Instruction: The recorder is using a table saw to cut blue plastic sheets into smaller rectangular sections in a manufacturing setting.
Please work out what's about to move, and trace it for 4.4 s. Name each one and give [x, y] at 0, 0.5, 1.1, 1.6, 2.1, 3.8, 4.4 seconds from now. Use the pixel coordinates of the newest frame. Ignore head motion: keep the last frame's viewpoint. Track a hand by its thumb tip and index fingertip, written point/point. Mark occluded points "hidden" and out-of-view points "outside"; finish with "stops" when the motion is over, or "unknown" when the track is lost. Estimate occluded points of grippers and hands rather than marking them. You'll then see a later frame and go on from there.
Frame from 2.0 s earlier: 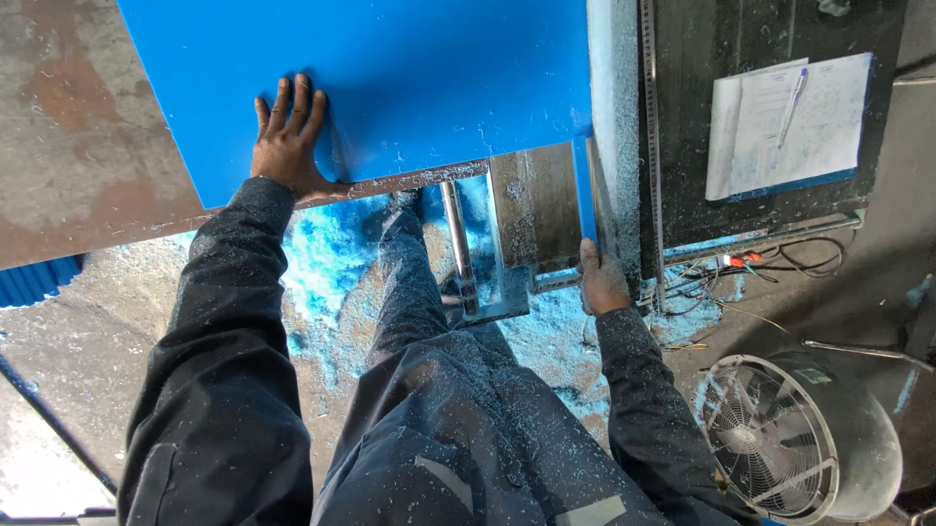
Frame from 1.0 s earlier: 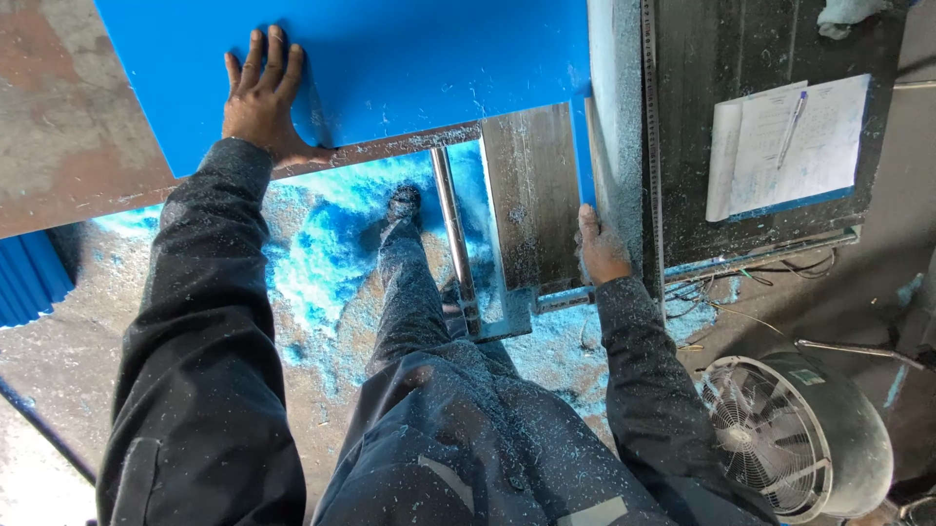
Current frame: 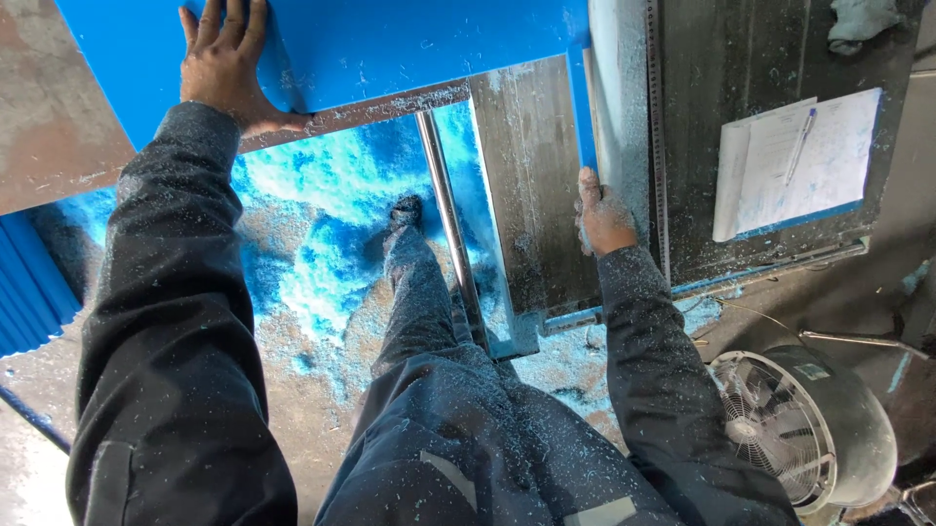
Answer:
large blue plastic sheet: [336, 37] [343, 33] [290, 46] [282, 76] [277, 66] [339, 8] [333, 26]
narrow blue push stick: [584, 120] [587, 99] [581, 75] [452, 200] [428, 179] [462, 180] [478, 204]
rusty metal sliding saw table: [41, 80] [38, 76] [18, 103] outside outside outside [19, 62]
left hand: [304, 130]/[255, 2] [297, 105]/outside [283, 130]/[231, 18] [295, 171]/[221, 84] [293, 192]/[230, 121] outside outside
right hand: [587, 177]/[584, 203] [590, 156]/[584, 193] [588, 89]/[582, 118] [459, 260]/[453, 282] [424, 244]/[438, 258] [394, 187]/[399, 194] [413, 196]/[413, 195]

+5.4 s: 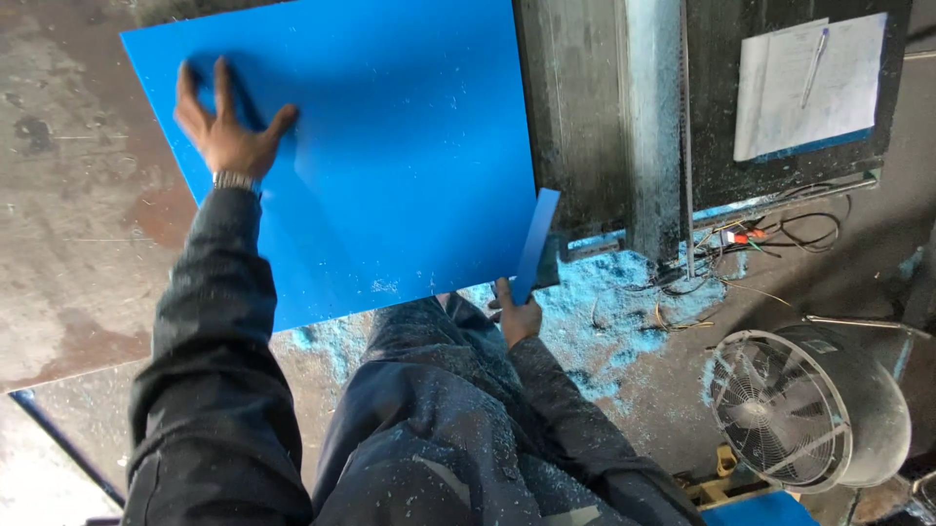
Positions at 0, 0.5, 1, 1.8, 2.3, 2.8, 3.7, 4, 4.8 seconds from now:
large blue plastic sheet: [358, 146] [371, 197] [399, 182] [391, 148] [393, 149] [389, 140] [405, 128] [417, 125] [422, 117]
narrow blue push stick: [535, 245] [545, 274] [563, 266] [472, 190] [429, 193] [429, 193] [429, 193] [437, 176] [596, 241]
rusty metal sliding saw table: [117, 212] [124, 244] [107, 253] stops
left hand: [284, 124]/[212, 67] [248, 182]/[189, 192] [276, 185]/[214, 188] [272, 182]/[206, 179] [271, 182]/[211, 178] [262, 180]/[217, 183] [286, 178]/[235, 172] [303, 181]/[249, 167] [337, 185]/[293, 145]
right hand: [502, 290]/[509, 294] [511, 305]/[524, 303] [526, 297]/[540, 297] [494, 236]/[519, 209] [562, 108]/[561, 92] [548, 240]/[553, 246] [557, 227]/[578, 222] [474, 224]/[503, 190] [598, 281]/[591, 302]

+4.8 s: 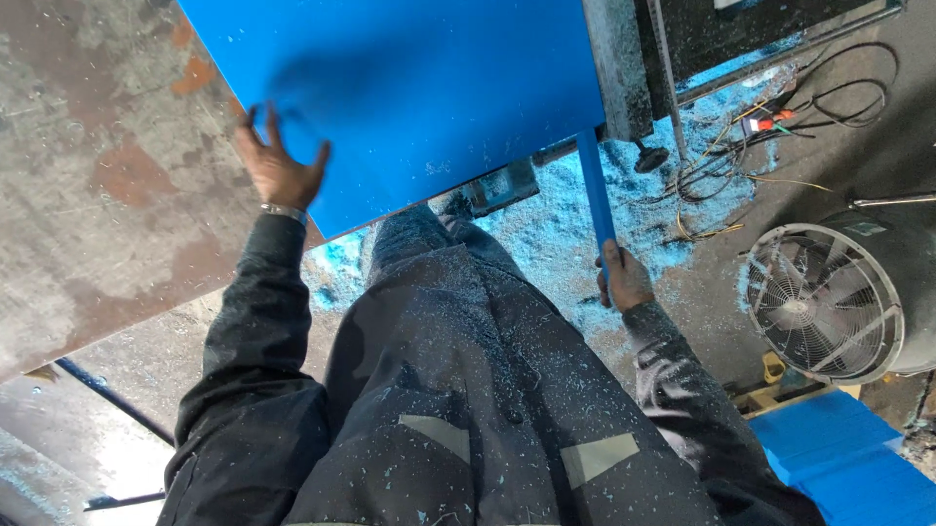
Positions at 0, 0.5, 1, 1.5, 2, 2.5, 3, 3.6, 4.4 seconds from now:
large blue plastic sheet: [417, 73] [403, 75] [399, 62] [390, 53] stops
narrow blue push stick: [598, 200] [595, 190] [593, 172] [584, 172] [588, 173] [596, 172] [590, 171] [589, 170] [593, 149]
rusty metal sliding saw table: [117, 153] [117, 153] [117, 153] [87, 153] [90, 152] [91, 146] [86, 136] [75, 128] [85, 133]
left hand: [334, 150]/[286, 108] [380, 213]/[344, 134] [382, 209]/[342, 130] [384, 216]/[342, 133] [392, 211]/[346, 130] [390, 206]/[347, 124] [387, 206]/[344, 120] [384, 202]/[340, 115] [386, 194]/[334, 104]
right hand: [603, 244]/[596, 266] [605, 229]/[606, 257] [606, 216]/[615, 244] [604, 218]/[608, 244] [612, 218]/[614, 246] [615, 221]/[625, 246] [608, 221]/[618, 245] [606, 219]/[615, 243] [608, 201]/[619, 224]

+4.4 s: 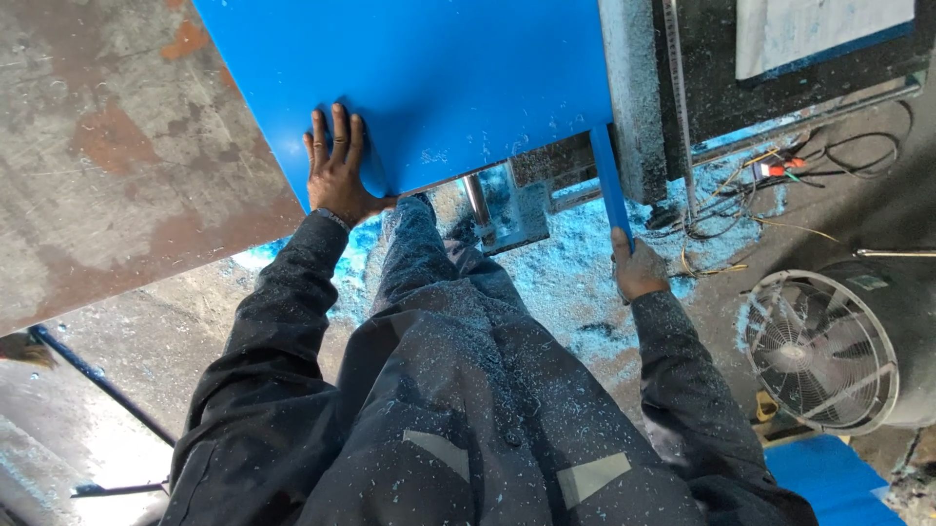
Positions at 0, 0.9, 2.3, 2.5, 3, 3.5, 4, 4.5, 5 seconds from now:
large blue plastic sheet: [424, 70] [419, 59] [423, 34] [422, 30] [420, 29] [415, 33] [420, 39] [419, 41] [414, 34]
narrow blue push stick: [611, 190] [612, 177] [612, 160] [613, 154] [614, 148] [609, 129] [614, 124] [611, 123] [609, 109]
rusty metal sliding saw table: [105, 124] [107, 113] [89, 86] [87, 80] [83, 71] [107, 68] [108, 78] [106, 79] [99, 73]
left hand: [398, 207]/[358, 115] [390, 195]/[350, 101] [382, 169]/[344, 64] [380, 162]/[341, 55] [375, 151]/[336, 42] [364, 134]/[319, 20] [358, 120]/[317, 7] [354, 110]/outside [346, 103]/outside
right hand: [615, 236]/[622, 258] [615, 227]/[621, 246] [615, 211]/[631, 227] [616, 207]/[632, 223] [616, 199]/[630, 217] [610, 182]/[619, 201] [613, 179]/[619, 201] [609, 176]/[608, 208] [606, 164]/[606, 200]

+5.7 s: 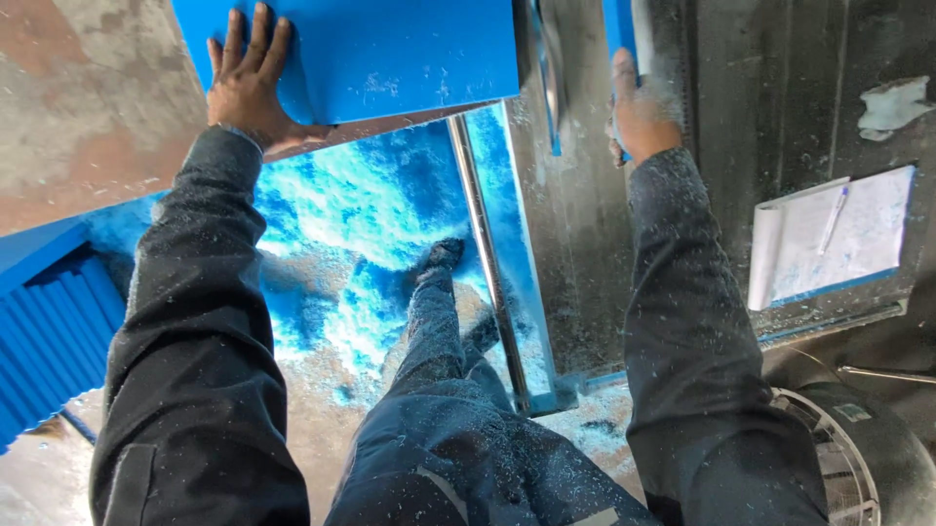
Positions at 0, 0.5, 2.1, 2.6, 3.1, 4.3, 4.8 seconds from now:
large blue plastic sheet: [354, 44] [383, 48] outside outside outside outside [422, 11]
narrow blue push stick: [620, 41] [442, 208] [436, 106] [433, 87] [421, 61] [507, 140] [545, 131]
rusty metal sliding saw table: [80, 88] [69, 73] hidden hidden outside outside [104, 11]
left hand: [327, 136]/[285, 21] [370, 165]/[315, 85] unknown
right hand: [623, 63]/[614, 117] [466, 266]/[475, 287] [436, 158]/[448, 165] [437, 144]/[450, 139] [428, 123]/[441, 120] [515, 186]/[529, 191] [547, 181]/[568, 189]

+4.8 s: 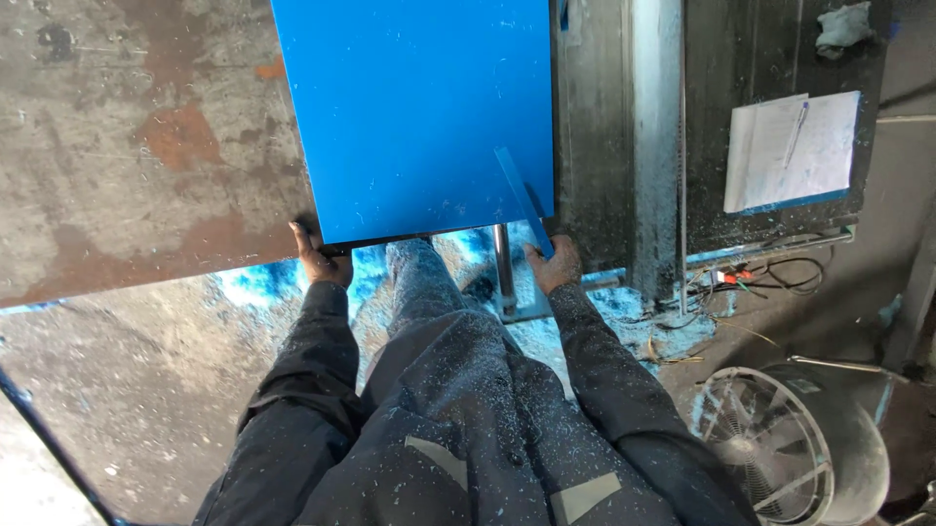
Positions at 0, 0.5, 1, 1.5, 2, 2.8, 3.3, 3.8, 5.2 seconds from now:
large blue plastic sheet: [421, 99] [434, 99] [429, 112] [431, 97] [447, 86] [457, 83] [452, 86] [451, 92] [417, 73]
narrow blue push stick: [525, 203] [528, 206] [520, 220] [518, 216] [547, 189] [543, 181] [559, 162] [560, 161] [542, 210]
rusty metal sliding saw table: [154, 124] [187, 105] [80, 76] stops
left hand: [289, 226]/[321, 233] [303, 228]/[326, 232] [307, 189]/[286, 200] [347, 115]/[301, 113] [365, 118]/[319, 109] [372, 118]/[331, 106] [374, 122]/[328, 110] [373, 126]/[325, 112] [369, 205]/[354, 124]
right hand: [525, 247]/[543, 253] [532, 246]/[559, 237] [537, 252]/[558, 243] [538, 250]/[558, 247] [550, 232]/[570, 219] [539, 226]/[563, 216] [547, 210]/[574, 204] [549, 209]/[580, 201] [545, 253]/[556, 258]

